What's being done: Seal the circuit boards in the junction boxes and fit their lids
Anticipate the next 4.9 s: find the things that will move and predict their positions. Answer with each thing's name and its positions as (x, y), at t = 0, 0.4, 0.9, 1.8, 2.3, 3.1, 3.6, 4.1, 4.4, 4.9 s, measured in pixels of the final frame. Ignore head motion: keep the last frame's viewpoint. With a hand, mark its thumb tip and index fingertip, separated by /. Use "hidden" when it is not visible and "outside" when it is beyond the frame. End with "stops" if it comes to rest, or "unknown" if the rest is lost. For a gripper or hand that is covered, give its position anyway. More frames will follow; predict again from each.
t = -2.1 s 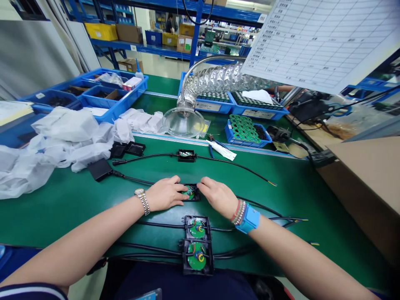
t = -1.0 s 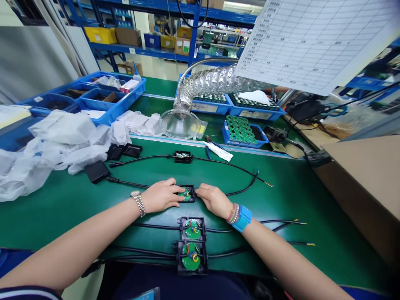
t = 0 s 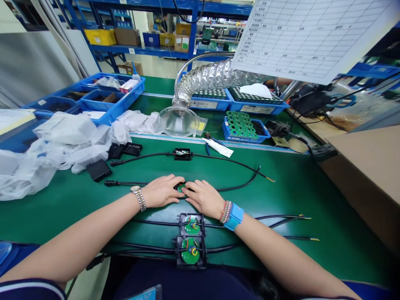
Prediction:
black junction box with green circuit board and cables: (182, 190) (183, 190) (182, 191) (182, 192) (183, 189) (183, 191) (183, 190) (184, 192) (188, 202) (191, 225)
left hand: (179, 202)/(181, 198) (167, 186)/(171, 181) (171, 186)/(172, 190) (170, 192)/(170, 195) (170, 190)/(172, 189) (170, 190)/(173, 193) (171, 190)/(171, 193) (172, 191)/(173, 190) (173, 202)/(173, 203) (171, 229)/(193, 226)
right hand: (186, 200)/(182, 192) (186, 200)/(182, 193) (186, 200)/(183, 194) (184, 198)/(177, 191) (193, 196)/(188, 183) (187, 201)/(182, 189) (183, 201)/(178, 190) (200, 195)/(197, 193) (205, 204)/(200, 205) (213, 223)/(203, 220)

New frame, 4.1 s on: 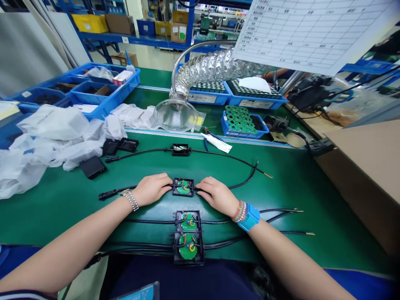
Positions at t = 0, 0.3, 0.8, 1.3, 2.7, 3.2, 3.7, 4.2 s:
black junction box with green circuit board and cables: (183, 187) (187, 198) (191, 221) stops
black junction box with green circuit board and cables: (181, 150) (181, 150) (181, 150) (181, 150) (188, 177) stops
left hand: (171, 187)/(172, 186) (171, 198)/(172, 199) (170, 225)/(193, 222) (169, 228)/(193, 222) (182, 173)/(180, 177) (184, 190)/(187, 184) stops
right hand: (199, 191)/(196, 188) (204, 200)/(199, 200) (213, 218)/(202, 216) (215, 222)/(202, 219) (201, 181)/(199, 181) (200, 184)/(198, 185) (199, 184)/(191, 180) (202, 175)/(200, 178)

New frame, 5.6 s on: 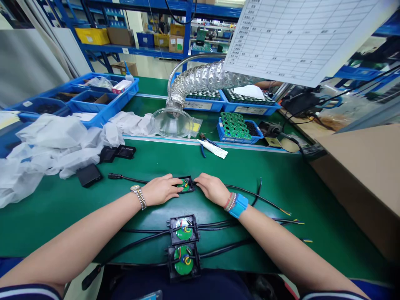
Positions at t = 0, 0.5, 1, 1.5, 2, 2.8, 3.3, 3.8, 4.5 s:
left hand: (179, 195)/(183, 190) (178, 195)/(181, 191) (167, 182)/(167, 181) (170, 183)/(171, 186) (170, 188)/(171, 186) (180, 192)/(186, 186) (173, 191)/(179, 181) (170, 184)/(173, 185) (169, 185)/(172, 186)
right hand: (197, 184)/(193, 183) (185, 193)/(183, 187) (184, 193)/(181, 189) (184, 192)/(179, 186) (186, 194)/(178, 184) (195, 184)/(193, 186) (188, 193)/(184, 185) (185, 193)/(178, 183) (184, 192)/(176, 185)

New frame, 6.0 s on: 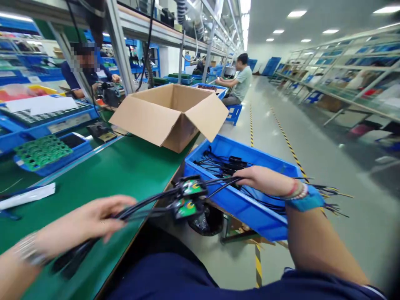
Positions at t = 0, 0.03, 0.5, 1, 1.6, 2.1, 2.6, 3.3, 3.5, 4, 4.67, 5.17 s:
black junction box with green circuit board and cables: (193, 187) (203, 180) hidden hidden hidden hidden hidden hidden hidden hidden hidden hidden
black junction box with green circuit board and cables: (187, 208) (198, 199) (231, 177) hidden hidden hidden hidden hidden hidden hidden hidden hidden
black plastic junction box lid: hidden hidden hidden hidden hidden hidden hidden hidden hidden (2, 298) (15, 286) (15, 286)
black plastic junction box lid: outside outside outside outside outside outside outside outside outside (23, 251) (26, 246) (26, 246)
left hand: (147, 209)/(151, 196) (147, 209)/(151, 196) (181, 155)/(181, 151) outside unknown
right hand: (236, 183)/(236, 186) (245, 179)/(244, 183) (265, 194)/(261, 192) (183, 193)/(179, 189) unknown

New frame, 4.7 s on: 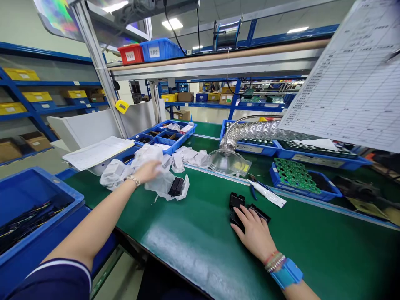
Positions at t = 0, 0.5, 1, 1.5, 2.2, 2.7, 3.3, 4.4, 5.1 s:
black plastic junction box lid: (174, 188) (174, 188) (174, 188) (174, 188) (174, 188) (174, 188) (174, 188) (174, 188) (204, 241)
black plastic junction box lid: (179, 184) (179, 184) (179, 184) (179, 184) (179, 184) (179, 184) (179, 184) hidden (211, 212)
white translucent wrapping bag: (164, 182) (152, 176) (141, 171) (132, 166) (128, 172) (136, 174) stops
right hand: (236, 223)/(235, 209) (235, 223)/(235, 209) (235, 223)/(235, 210) (235, 223)/(236, 210) (235, 223)/(236, 209) (237, 220)/(238, 207) (256, 299)/outside outside (281, 294)/(270, 286)

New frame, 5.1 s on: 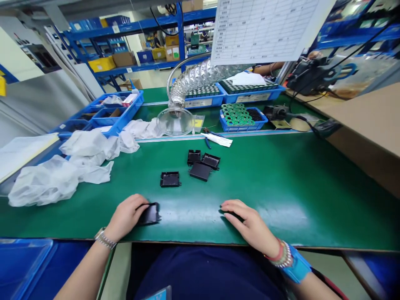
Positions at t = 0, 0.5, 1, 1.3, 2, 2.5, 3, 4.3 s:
black plastic junction box lid: (201, 172) (201, 172) (201, 172) (198, 175) (185, 173) (184, 182) stops
black plastic junction box lid: (211, 161) (211, 161) (211, 161) (211, 161) (211, 161) (207, 159) hidden (181, 168)
black plastic junction box lid: (194, 157) (194, 157) (194, 157) (194, 157) (194, 157) (194, 157) (193, 160) (180, 156)
black plastic junction box lid: (149, 214) (149, 172) (86, 161) (160, 190) (187, 198) stops
black plastic junction box lid: (170, 179) (150, 188) (85, 188) (158, 210) (188, 219) stops
left hand: (148, 203)/(148, 206) (147, 180)/(150, 178) (72, 180)/(74, 174) (154, 200)/(159, 199) (186, 207)/(187, 207) stops
right hand: (227, 215)/(221, 212) (188, 230)/(194, 200) outside (188, 182)/(184, 174) (192, 166)/(186, 167) (201, 165)/(199, 162) (197, 154)/(199, 156) (272, 273)/(275, 261)

